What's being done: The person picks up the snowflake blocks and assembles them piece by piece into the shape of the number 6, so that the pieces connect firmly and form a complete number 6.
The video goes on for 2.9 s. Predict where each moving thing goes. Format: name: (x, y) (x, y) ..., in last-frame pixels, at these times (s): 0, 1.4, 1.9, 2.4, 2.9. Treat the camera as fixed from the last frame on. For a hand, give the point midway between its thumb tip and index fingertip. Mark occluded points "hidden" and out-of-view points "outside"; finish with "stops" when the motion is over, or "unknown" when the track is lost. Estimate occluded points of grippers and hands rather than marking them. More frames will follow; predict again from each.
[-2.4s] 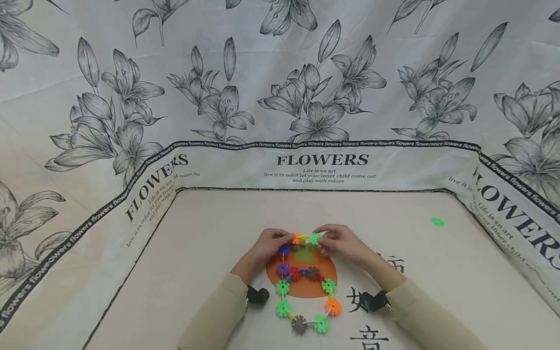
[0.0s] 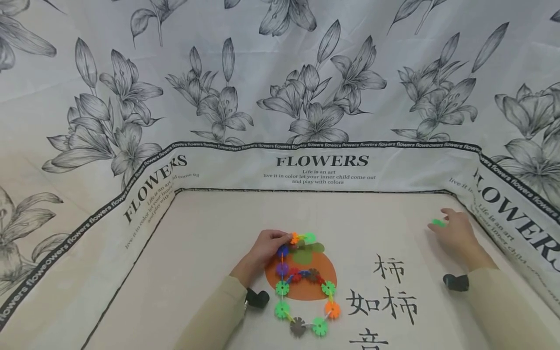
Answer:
green snowflake block: (438, 223) (419, 226) (363, 231) (333, 235) (324, 236)
right hand: (445, 216) (430, 227) (376, 233) (346, 237) (337, 238)

